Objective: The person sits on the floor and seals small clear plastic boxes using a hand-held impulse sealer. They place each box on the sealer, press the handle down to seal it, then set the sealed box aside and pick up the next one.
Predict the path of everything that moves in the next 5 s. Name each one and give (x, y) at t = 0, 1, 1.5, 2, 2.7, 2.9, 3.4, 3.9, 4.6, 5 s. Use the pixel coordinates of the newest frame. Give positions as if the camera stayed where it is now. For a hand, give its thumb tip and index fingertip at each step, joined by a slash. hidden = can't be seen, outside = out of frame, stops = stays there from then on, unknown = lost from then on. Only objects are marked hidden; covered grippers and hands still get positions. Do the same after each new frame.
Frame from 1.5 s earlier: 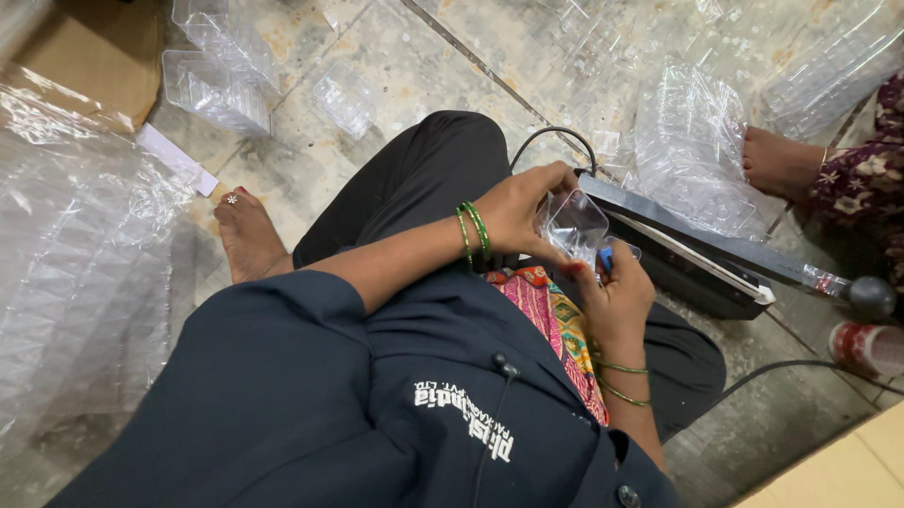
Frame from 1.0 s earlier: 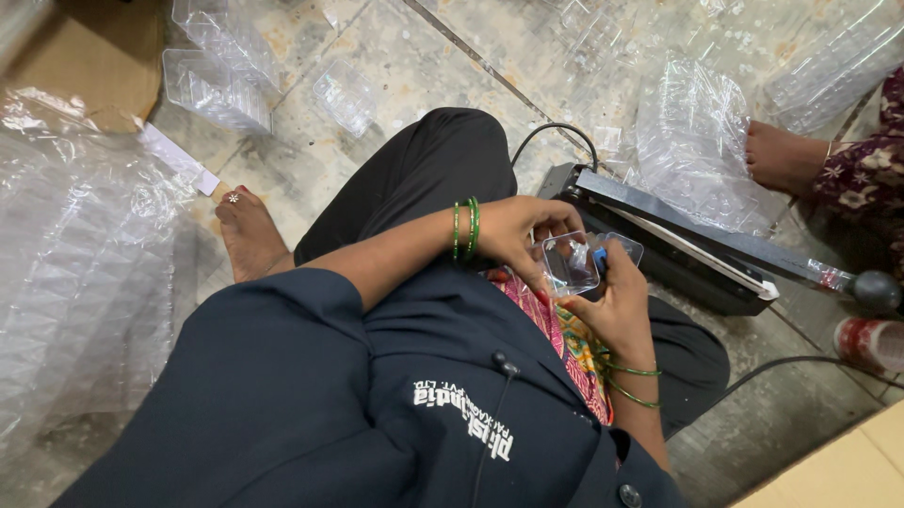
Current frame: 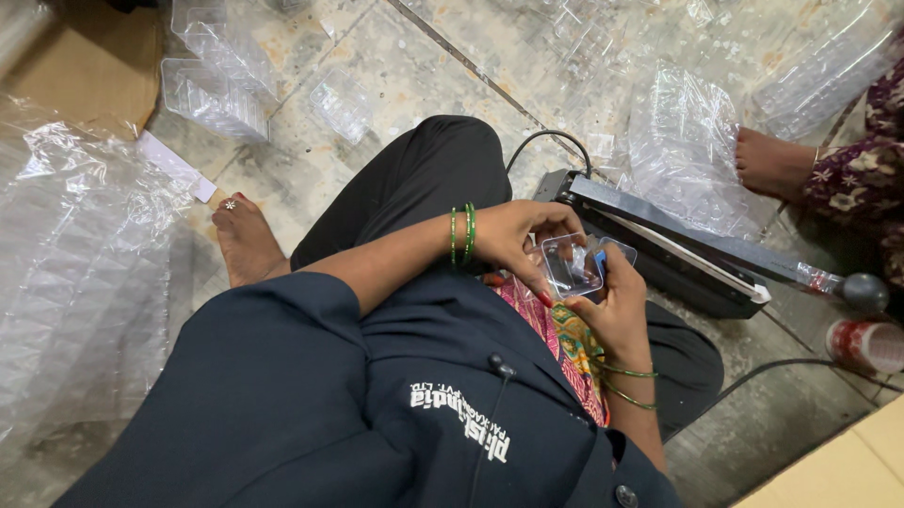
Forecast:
blue-handled knife: (600, 260) (627, 261) (641, 258) (622, 253) (633, 236) (636, 237) (632, 239) (625, 247) (653, 285) (659, 285)
small clear plastic box: (572, 265) (564, 253) (569, 210) (578, 216) (348, 45) (339, 55) (355, 89) hidden hidden hidden
left hand: (538, 297)/(575, 245) (554, 264)/(584, 235) (555, 192)/(568, 204) (563, 197)/(575, 204) (383, 56)/(315, 19) (376, 68)/(313, 43) (381, 110)/(327, 71) (386, 101)/(300, 42) (545, 201)/(551, 154) (532, 162)/(538, 131)
right hand: (566, 297)/(583, 269) (605, 264)/(601, 249) (623, 258)/(623, 235) (606, 251)/(601, 240) (623, 230)/(614, 223) (625, 231)/(614, 226) (621, 234)/(609, 232) (613, 240)/(602, 240) (686, 276)/(652, 261) (706, 286)/(657, 265)

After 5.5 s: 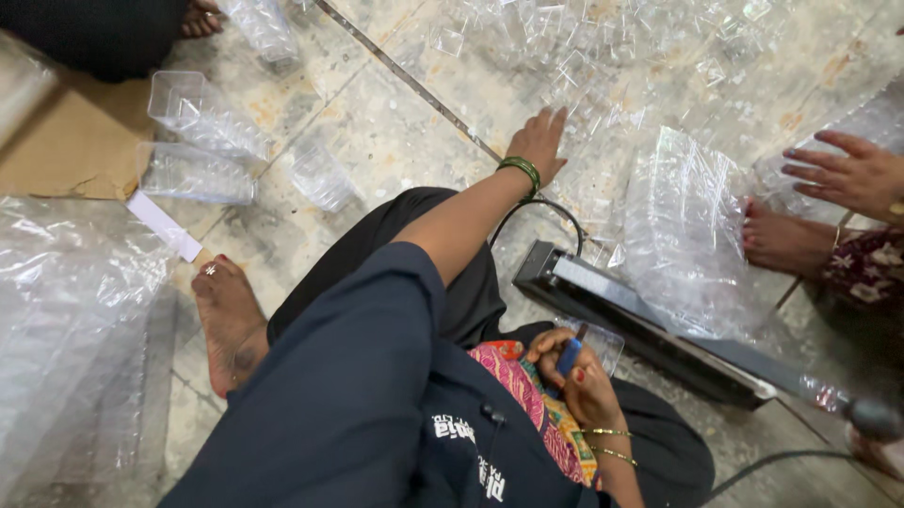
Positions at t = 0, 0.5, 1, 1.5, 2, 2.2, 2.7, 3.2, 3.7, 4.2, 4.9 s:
blue-handled knife: (571, 353) (570, 355) (586, 347) (619, 339) (629, 340) (629, 358) (633, 360) (617, 345) (614, 355) (623, 349) (589, 359)
small clear plastic box: hidden hidden (580, 125) (572, 259) (567, 305) (593, 284) (560, 332) (577, 310) (575, 295) (549, 310) (545, 345)
left hand: (565, 162)/(564, 104) (577, 134)/(589, 122) (564, 121)/(571, 112) (536, 238)/(550, 233) (547, 261)/(561, 256) (561, 261)/(578, 248) (531, 358)/(593, 295) (569, 274)/(570, 305) (562, 290)/(579, 280) (545, 343)/(560, 266) (521, 371)/(571, 317)
right hand: (580, 370)/(541, 347) (577, 381)/(536, 358) (601, 362)/(560, 338) (649, 342)/(607, 304) (604, 342)/(610, 305) (574, 343)/(615, 326) (612, 357)/(617, 319) (594, 330)/(590, 326) (580, 340)/(588, 328) (611, 354)/(599, 329) (528, 373)/(582, 363)

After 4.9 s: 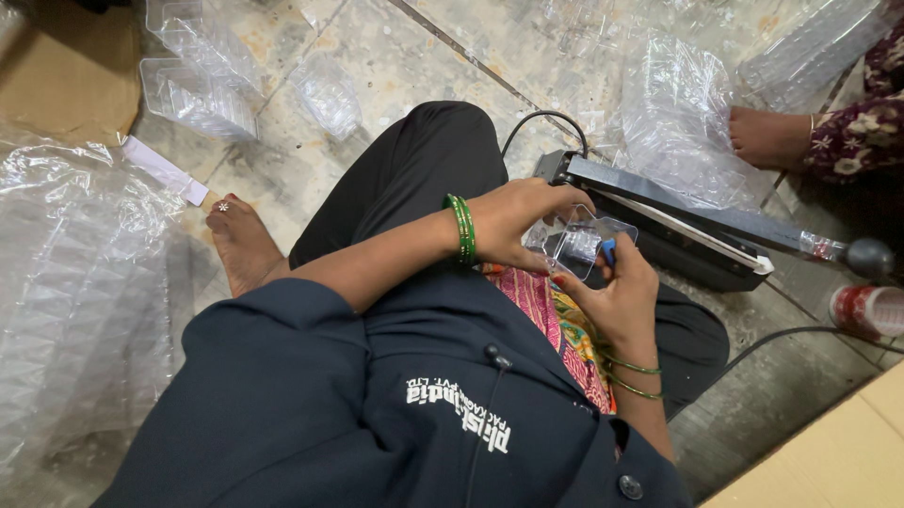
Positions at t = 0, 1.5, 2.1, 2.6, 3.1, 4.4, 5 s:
blue-handled knife: (607, 250) (594, 262) (637, 253) (644, 252) (621, 249) (612, 258) (625, 259)
small clear plastic box: (565, 241) (567, 221) (576, 242) (574, 233) (574, 235) (577, 224) (589, 228)
left hand: (545, 269)/(590, 207) (554, 252)/(589, 188) (561, 273)/(600, 208) (551, 270)/(586, 201) (553, 271)/(593, 201) (565, 264)/(589, 187) (557, 260)/(573, 193)
right hand: (551, 270)/(600, 257) (569, 256)/(593, 272) (600, 238)/(606, 237) (602, 256)/(621, 237) (558, 274)/(610, 254) (582, 256)/(595, 264) (612, 257)/(602, 271)

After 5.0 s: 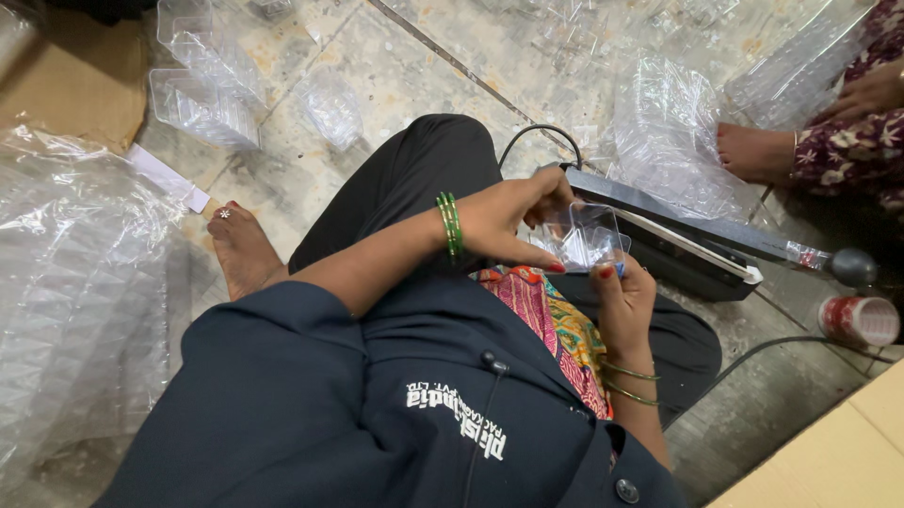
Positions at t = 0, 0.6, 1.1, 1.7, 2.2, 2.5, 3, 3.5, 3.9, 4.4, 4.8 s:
blue-handled knife: (619, 268) (614, 264) (608, 270) (608, 257) (607, 263) (606, 266) (645, 267) (612, 273) (617, 274) (578, 289) (569, 302)
small clear plastic box: (583, 237) (577, 234) (574, 230) (588, 222) (596, 224) (583, 215) (563, 224) (552, 230) (549, 227) (551, 256) (551, 254)
left hand: (552, 268)/(568, 203) (560, 273)/(585, 190) (573, 272)/(588, 191) (581, 243)/(595, 184) (584, 225)/(605, 183) (591, 240)/(584, 168) (567, 272)/(567, 199) (552, 275)/(556, 214) (553, 260)/(557, 213) (540, 289)/(562, 235) (542, 294)/(573, 235)
right hand: (606, 266)/(597, 280) (572, 283)/(603, 274) (575, 262)/(599, 276) (581, 252)/(586, 248) (592, 248)/(578, 262) (591, 252)/(591, 278) (619, 252)/(617, 253) (579, 265)/(575, 270) (585, 265)/(582, 271) (571, 288)/(562, 251) (558, 312)/(542, 281)

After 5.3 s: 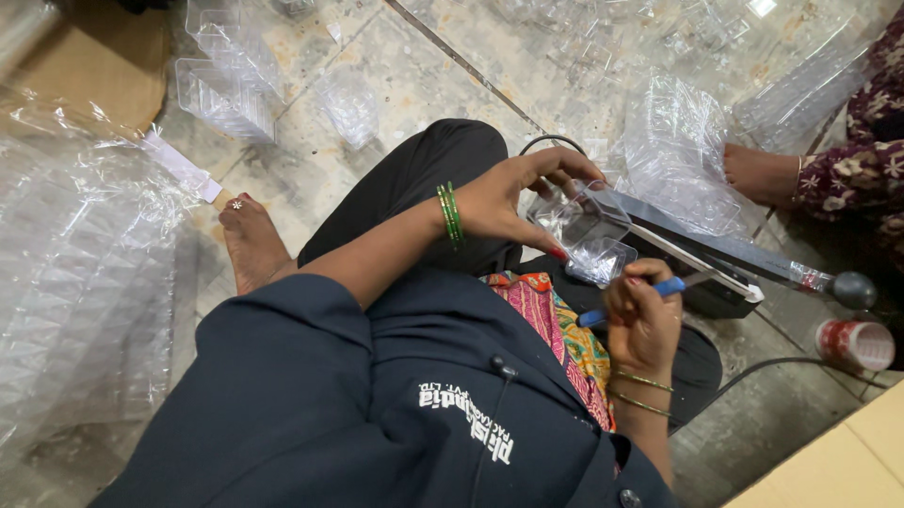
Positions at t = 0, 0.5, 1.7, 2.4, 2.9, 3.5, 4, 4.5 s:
blue-handled knife: (660, 289) (661, 285) (658, 282) (659, 283) (656, 271) stops
small clear plastic box: (576, 222) (592, 220) (579, 179) (581, 172) (352, 98) (339, 142) (348, 139) (349, 115)
stack of clear plastic boxes: (349, 109) (349, 109) (349, 109) (349, 109) (349, 109) (349, 109) (349, 109) (364, 91)
left hand: (555, 255)/(595, 176) (570, 254)/(605, 169) (570, 198)/(562, 151) (574, 217)/(567, 135) (385, 132)/(324, 82) (363, 157)/(315, 128) (380, 158)/(318, 133) (389, 124)/(321, 124)
right hand: (635, 284)/(637, 274) (636, 277)/(638, 271) (634, 274)/(636, 268) (637, 274)/(637, 268) (635, 264)/(636, 256) stops

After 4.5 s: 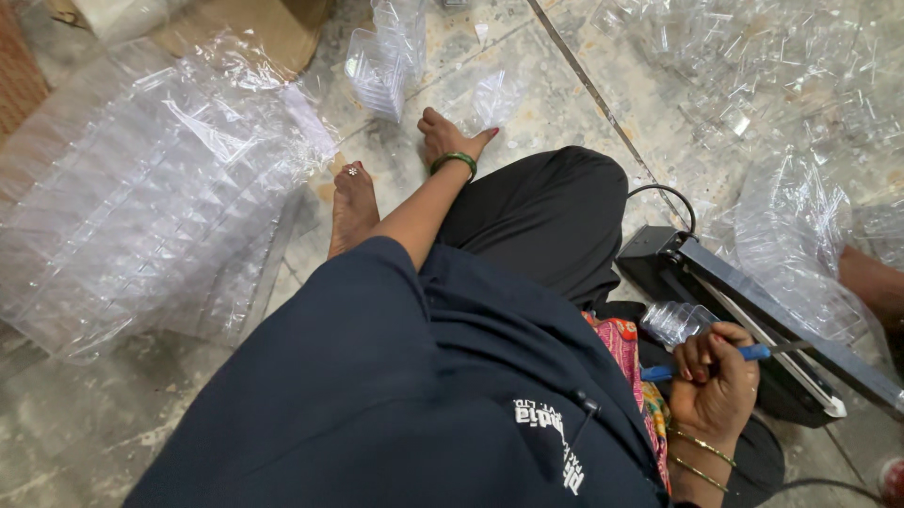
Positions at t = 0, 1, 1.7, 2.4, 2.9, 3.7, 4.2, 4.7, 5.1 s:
blue-handled knife: (740, 354) (726, 341) (724, 344) (724, 342) (725, 337) (727, 339) (724, 353) (713, 355) (721, 364)
small clear plastic box: (460, 113) (479, 112) hidden hidden hidden hidden hidden hidden hidden
stack of clear plastic boxes: (494, 97) (508, 57) (515, 53) (523, 49) (448, 40) stops
left hand: (495, 130)/(432, 114) (500, 133)/(454, 101) unknown
right hand: (716, 340)/(720, 330) (703, 329)/(705, 320) (704, 330)/(706, 321) (704, 329)/(706, 321) (704, 325)/(705, 316) (705, 326)/(707, 317) (707, 340)/(708, 331) (702, 341)/(704, 333) (711, 350)/(712, 341)

